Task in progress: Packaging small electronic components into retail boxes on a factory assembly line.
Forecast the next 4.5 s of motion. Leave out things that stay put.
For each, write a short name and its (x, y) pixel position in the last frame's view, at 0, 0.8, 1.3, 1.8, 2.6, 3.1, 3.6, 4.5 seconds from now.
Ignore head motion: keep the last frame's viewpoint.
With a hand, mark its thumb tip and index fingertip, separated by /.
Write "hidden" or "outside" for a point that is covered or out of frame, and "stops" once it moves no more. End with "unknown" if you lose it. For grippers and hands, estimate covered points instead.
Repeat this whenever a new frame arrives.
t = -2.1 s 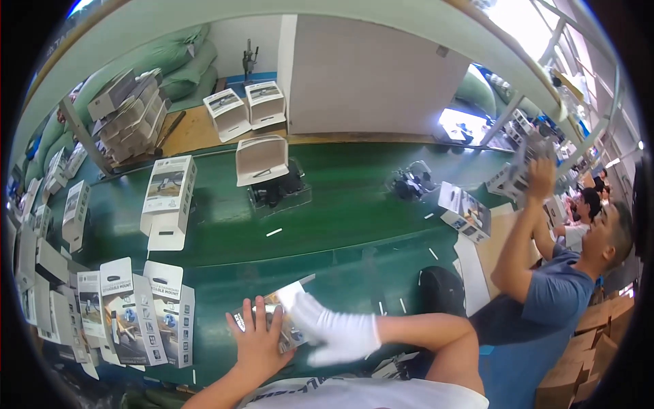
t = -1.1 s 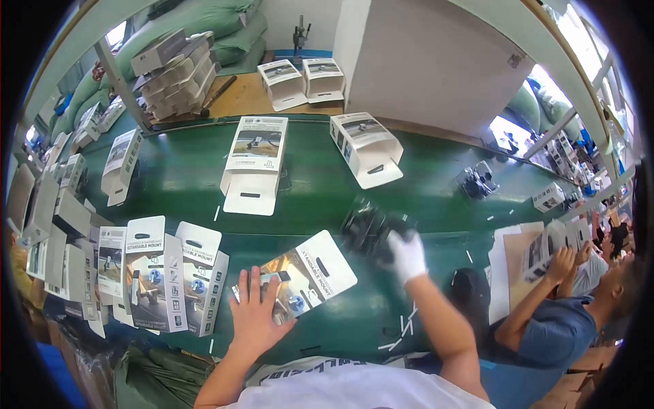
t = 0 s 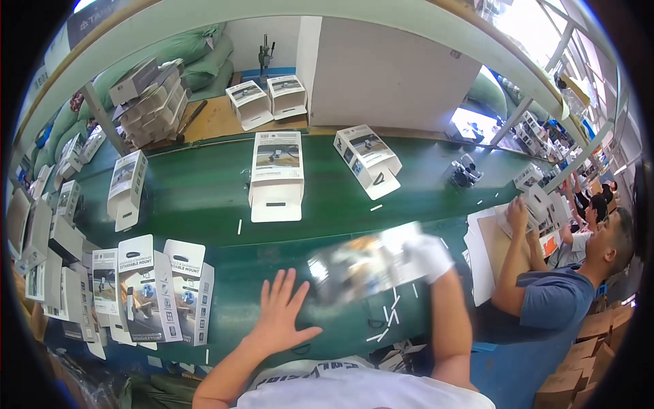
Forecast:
white printed retail box: (368, 263) (454, 187) stops
white printed retail box: (368, 161) (386, 154) (544, 177) stops
white printed retail box: (277, 174) (277, 174) (277, 174) (285, 207) (357, 276) (401, 270) (409, 280) (391, 282)
clear tray with black phone mount: (246, 179) (246, 179) (246, 179) (361, 176) (414, 177) (458, 247) (450, 256) (441, 259)
left hand: (308, 327)/(303, 287) (300, 327)/(293, 304) (271, 342)/(264, 325) (295, 336)/(276, 305) (333, 324)/(312, 280) (382, 307)/(364, 267) (387, 316)/(372, 275) (373, 320)/(367, 274)
right hand: (399, 253)/(399, 255) (394, 172)/(410, 173) (381, 193)/(390, 174) (383, 209)/(379, 210) (409, 161)/(422, 164) (439, 249)/(437, 246) (428, 267)/(429, 263) (429, 267)/(429, 258)

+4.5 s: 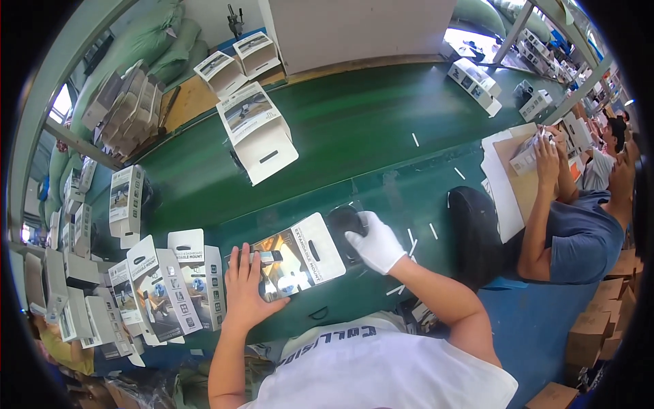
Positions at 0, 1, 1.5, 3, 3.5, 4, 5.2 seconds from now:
white printed retail box: (291, 258) (293, 251) (294, 257) (301, 253) (312, 261) (360, 151) (244, 145)
clear tray with black phone mount: (345, 230) (344, 218) (337, 215) (335, 221) hidden hidden hidden
white printed retail box: (127, 204) (127, 204) (127, 204) (127, 204) (127, 204) (127, 204) (254, 274)
left hand: (283, 298)/(260, 251) (281, 297)/(263, 255) (289, 296)/(270, 259) (298, 297)/(276, 263) (305, 296)/(290, 260) (324, 243)/(303, 214) (267, 289)/(231, 258)
right hand: (348, 234)/(356, 220) (316, 262)/(304, 238) (341, 219)/(343, 207) (341, 232)/(355, 238) (326, 254)/(316, 249) (406, 144)/(398, 147) (306, 275)/(288, 252)

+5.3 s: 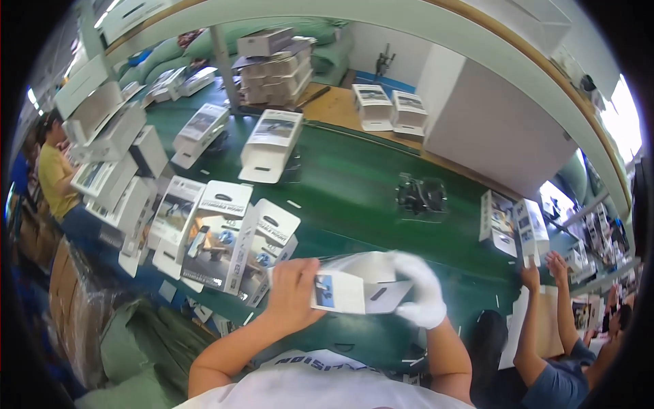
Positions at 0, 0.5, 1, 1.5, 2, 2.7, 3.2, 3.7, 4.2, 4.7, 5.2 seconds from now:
white printed retail box: (349, 284) (344, 287) (351, 100) (362, 118) stops
white printed retail box: (271, 144) (271, 144) (271, 144) (271, 144) (315, 125) (421, 284) (370, 286) (373, 274) (394, 299) (411, 288) (515, 240)
clear tray with black phone mount: (292, 166) (292, 166) (292, 166) (292, 166) (292, 166) (292, 166) (292, 166) (437, 215) hidden hidden hidden
left hand: (327, 301)/(321, 266) (328, 304)/(333, 289) (330, 316)/(308, 284) (316, 318)/(296, 285) (288, 319)/(267, 288) (346, 318)/(353, 277) (330, 323)/(325, 286) (331, 311)/(324, 277) (339, 331)/(346, 296) (362, 314)/(367, 280) (359, 315)/(360, 285)
right hand: (383, 308)/(386, 269) (382, 303)/(376, 294) (333, 173)/(340, 165) (339, 167)/(345, 163) (325, 149)/(326, 146) (402, 281)/(398, 270) (420, 228)/(423, 223) (422, 214)/(421, 218) (375, 296)/(373, 292) (426, 284)/(415, 284) (369, 223)/(372, 207)

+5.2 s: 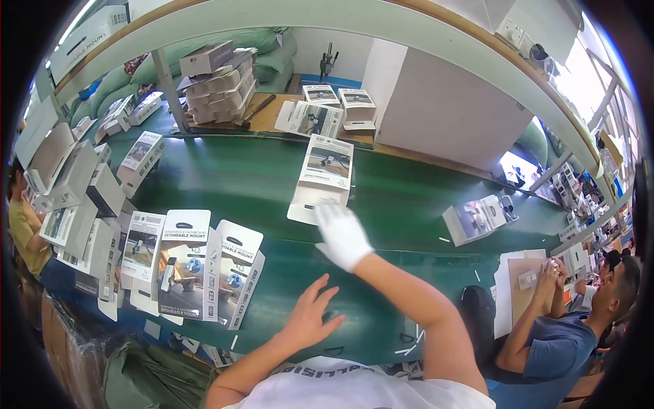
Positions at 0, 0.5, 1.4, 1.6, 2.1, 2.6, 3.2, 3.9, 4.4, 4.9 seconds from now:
white printed retail box: (322, 179) (355, 287) (342, 263) (361, 297) (366, 300) (420, 220) (447, 214) stops
clear tray with black phone mount: (226, 174) (226, 174) (391, 240) hidden hidden hidden hidden hidden hidden hidden
white printed retail box: (140, 162) (140, 162) (140, 162) (140, 162) (140, 162) (140, 162) (195, 151) (340, 286) (303, 295) (322, 285)
clear tray with black phone mount: hidden hidden hidden hidden hidden hidden (238, 174) (238, 174) (277, 175) (396, 221)
left hand: (339, 316)/(333, 287) (335, 324)/(316, 280) (317, 309)/(310, 271) (310, 324)/(320, 288) (310, 329)/(319, 293) (325, 316)/(313, 285) (308, 333)/(300, 313) (330, 318)/(326, 281) (327, 324)/(316, 288) (319, 320)/(307, 284)
right hand: (331, 225)/(331, 209) (385, 263)/(379, 262) (403, 238)/(403, 240) (376, 292)/(374, 290) (369, 284)/(350, 281) (451, 229)/(448, 232) (246, 168)/(244, 158) (369, 284)/(372, 264) (281, 168)/(304, 174) (410, 227)/(409, 222)

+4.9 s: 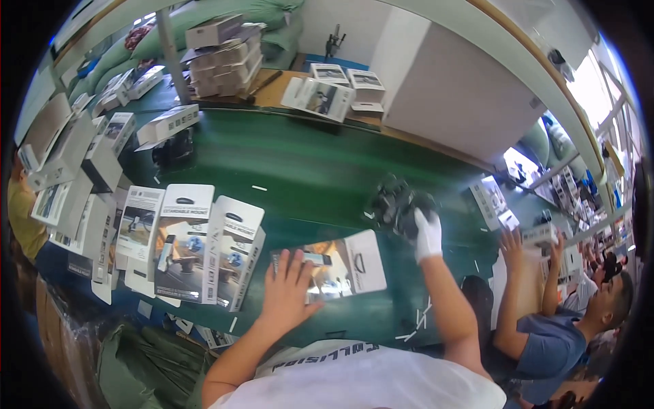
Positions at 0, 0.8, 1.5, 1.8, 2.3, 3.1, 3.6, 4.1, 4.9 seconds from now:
white printed retail box: (332, 268) (344, 287) (442, 213) (442, 213) (442, 213) (442, 213) (442, 213) (442, 213) hidden
white printed retail box: (167, 127) (167, 127) (167, 127) (233, 122) (347, 254) (317, 275) (327, 277) (334, 290) (466, 226)
clear tray with black phone mount: (174, 150) (174, 150) (174, 150) (174, 150) (174, 150) (277, 160) (386, 288) hidden hidden
white printed retail box: (119, 133) (119, 133) (119, 133) (119, 133) (119, 133) (119, 133) (119, 133) (119, 133) (180, 151)
left hand: (319, 304)/(310, 266) (317, 309)/(314, 271) (320, 305)/(306, 274) (322, 304)/(313, 275) (339, 306)/(325, 268) (317, 310)/(305, 274) (310, 301)/(308, 264) (312, 313)/(308, 276) (319, 306)/(307, 278)
right hand: (416, 215)/(415, 210) (362, 291)/(354, 279) (393, 173)/(400, 157) (211, 138)/(208, 123) (391, 245)/(384, 238) (294, 155)/(305, 159) (383, 275)/(386, 267) (363, 294)/(353, 276) (231, 159)/(216, 127)

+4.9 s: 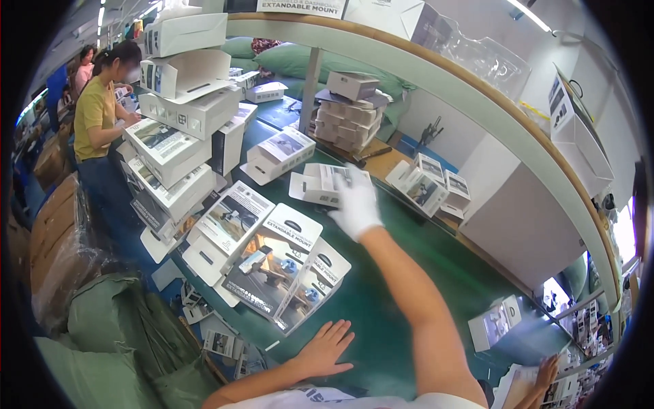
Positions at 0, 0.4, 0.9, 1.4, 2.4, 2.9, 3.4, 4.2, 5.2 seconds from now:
white printed retail box: (325, 185) (420, 234) (408, 345) (382, 338) (391, 351) (420, 334) (503, 316) stops
clear tray with black phone mount: (272, 154) (272, 154) (272, 154) (383, 232) hidden hidden hidden hidden hidden
white printed retail box: (278, 154) (278, 154) (278, 154) (278, 154) (278, 154) (278, 154) (385, 215) (374, 344) (387, 352)
left hand: (351, 358)/(353, 332) (359, 367)/(363, 342) (367, 368)/(383, 334) (349, 370)/(364, 336) (341, 367)/(369, 340) (389, 354)/(406, 323) (374, 367)/(380, 344) (350, 376)/(362, 340) (343, 374)/(371, 346)
right hand: (338, 208)/(340, 176) (417, 272)/(423, 256) (428, 351)/(426, 340) (393, 236)/(403, 247) (374, 350)/(375, 338) (438, 339)/(433, 340) (361, 240)/(364, 229) (375, 365)/(370, 343) (397, 363)/(398, 350)

